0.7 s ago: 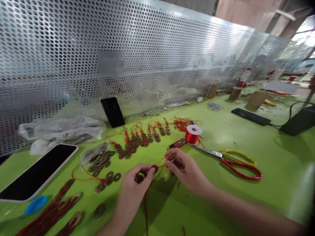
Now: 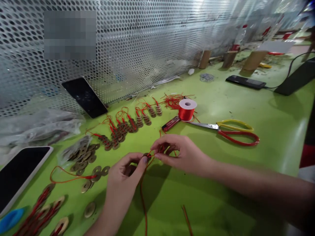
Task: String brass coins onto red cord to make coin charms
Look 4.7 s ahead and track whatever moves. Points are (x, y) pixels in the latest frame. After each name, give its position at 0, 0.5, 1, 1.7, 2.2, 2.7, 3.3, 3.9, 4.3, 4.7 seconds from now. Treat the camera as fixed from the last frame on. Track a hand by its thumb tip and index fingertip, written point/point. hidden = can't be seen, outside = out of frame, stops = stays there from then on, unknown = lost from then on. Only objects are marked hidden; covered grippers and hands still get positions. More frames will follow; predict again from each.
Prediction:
brass coin: (147, 157) (146, 157) (149, 158) (152, 162) (153, 164) (148, 160) (148, 159) (146, 158) (140, 156) (143, 163)
long red cord: (145, 172) (145, 172) (146, 174) (154, 160) (156, 159) (145, 177) (144, 177) (144, 173) (151, 154) (159, 144)
left hand: (147, 159)/(147, 159) (147, 159)/(146, 159) (149, 161)/(148, 160) (149, 166)/(151, 165) (150, 166)/(149, 169) (147, 162)/(146, 166) (147, 161)/(146, 161) (145, 159)/(144, 160) (142, 158)/(141, 158) (145, 162)/(144, 164)
right hand: (157, 157)/(152, 152) (158, 153)/(153, 155) (157, 161)/(152, 158) (157, 166)/(149, 166) (158, 171)/(155, 175) (152, 168)/(149, 167) (156, 159)/(152, 161) (152, 169)/(150, 161) (164, 138)/(165, 140) (185, 101)/(186, 107)

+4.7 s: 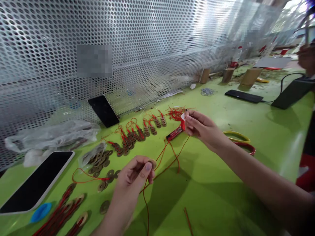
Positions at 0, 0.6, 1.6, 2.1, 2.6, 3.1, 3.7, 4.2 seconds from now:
brass coin: (152, 165) (154, 163) (149, 159) (154, 160) (154, 160) (155, 160) (155, 171) (156, 170)
long red cord: (165, 149) (180, 134) (166, 154) (159, 163) (159, 162) (159, 162) (159, 162) (161, 166)
left hand: (154, 163)/(153, 166) (157, 161)/(155, 163) (150, 160)/(148, 161) (153, 162)/(153, 162) (152, 162)/(151, 162) (154, 165)/(154, 163) (151, 164)/(153, 162) (155, 172)/(155, 170)
right hand: (185, 116)/(186, 120) (211, 95)/(215, 100) (183, 148)/(184, 151) (167, 166)/(162, 165) (165, 166)/(155, 156) (163, 168)/(155, 159) (167, 163)/(160, 161) (170, 166)/(163, 167)

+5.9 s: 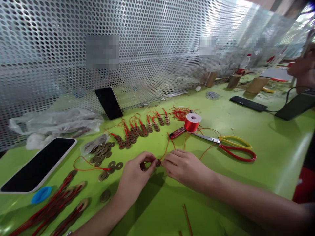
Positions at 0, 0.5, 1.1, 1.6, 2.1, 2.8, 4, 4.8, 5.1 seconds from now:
brass coin: (158, 163) (158, 163) (159, 162) (161, 164) (164, 160) (174, 156) (221, 126) (217, 123) (217, 122)
long red cord: (161, 160) (161, 160) (160, 160) (160, 162) (160, 160) (160, 149) (155, 175) stops
left hand: (156, 161)/(156, 163) (155, 163)/(156, 163) (154, 164)/(155, 162) (158, 165)/(159, 165) (157, 161)/(157, 160) (147, 149)/(147, 151) outside outside outside/(68, 228)
right hand: (166, 166)/(166, 168) (166, 165)/(165, 167) (168, 165)/(160, 161) (166, 165)/(161, 165) (168, 161)/(167, 161) (175, 155)/(176, 154) (221, 130)/(219, 131) (217, 126)/(216, 127) (216, 124)/(217, 124)

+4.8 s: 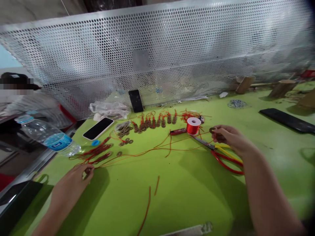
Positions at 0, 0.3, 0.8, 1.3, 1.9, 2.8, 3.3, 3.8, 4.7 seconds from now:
brass coin: (213, 130) (211, 128) (203, 128) (200, 129) (197, 134) (196, 139) (198, 144) (197, 143) (199, 142)
long red cord: (148, 152) (149, 152) (156, 149) (156, 146) (155, 147) (147, 151) (138, 154) (136, 154) (138, 154)
left hand: (91, 169)/(93, 170) (100, 162)/(102, 158) (210, 144)/(202, 125) (197, 133)/(199, 133) (194, 132)/(195, 134) (191, 133)/(193, 134) (191, 135)/(192, 136) (188, 134)/(191, 134) (192, 130)/(193, 131)
right hand: (210, 132)/(212, 134) (208, 129)/(212, 131) (204, 129)/(207, 130) (201, 128)/(201, 130) (196, 131)/(195, 133) (193, 134)/(192, 134) (193, 138)/(191, 138) (193, 137)/(191, 136) (196, 135)/(193, 132)

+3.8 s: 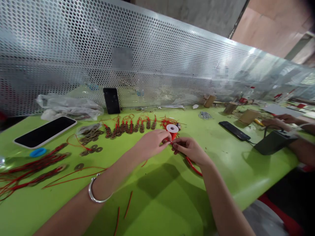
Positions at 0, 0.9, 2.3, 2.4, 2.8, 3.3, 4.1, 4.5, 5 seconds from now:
brass coin: (176, 151) (178, 151) (171, 151) (172, 152) (170, 149) stops
long red cord: (104, 168) (108, 168) (99, 167) (99, 167) (95, 167) stops
left hand: (168, 143)/(170, 143) (171, 138)/(173, 139) (168, 136)/(168, 138) (169, 136)/(169, 138) (166, 137)/(167, 139) (166, 138)/(166, 139) stops

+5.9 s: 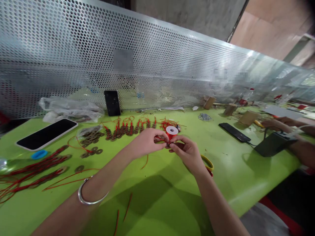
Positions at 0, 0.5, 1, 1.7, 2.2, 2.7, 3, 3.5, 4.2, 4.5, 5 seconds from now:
brass coin: (171, 150) (170, 151) (170, 151) (172, 150) (175, 146) (176, 144) (176, 142) (177, 140) (176, 138) (176, 139) (175, 142)
long red cord: (96, 169) (127, 162) (128, 162) (101, 170) (109, 170) (123, 164) (127, 163) stops
left hand: (166, 144)/(168, 144) (166, 145)/(165, 146) (165, 144)/(168, 145) (166, 142)/(171, 142) (169, 143)/(175, 142) (172, 145)/(179, 141) (175, 142)/(180, 142) (176, 141)/(178, 139) (173, 140)/(178, 138) (171, 138)/(174, 137) (173, 143)/(175, 140)
right hand: (170, 146)/(171, 143) (169, 148)/(170, 145) (169, 148)/(171, 145) (172, 146)/(173, 144) (176, 143)/(177, 141) (178, 141)/(178, 139) (177, 141)/(178, 136) (177, 139)/(178, 134) (177, 139)/(177, 136) (177, 138)/(178, 137) (174, 140)/(175, 139)

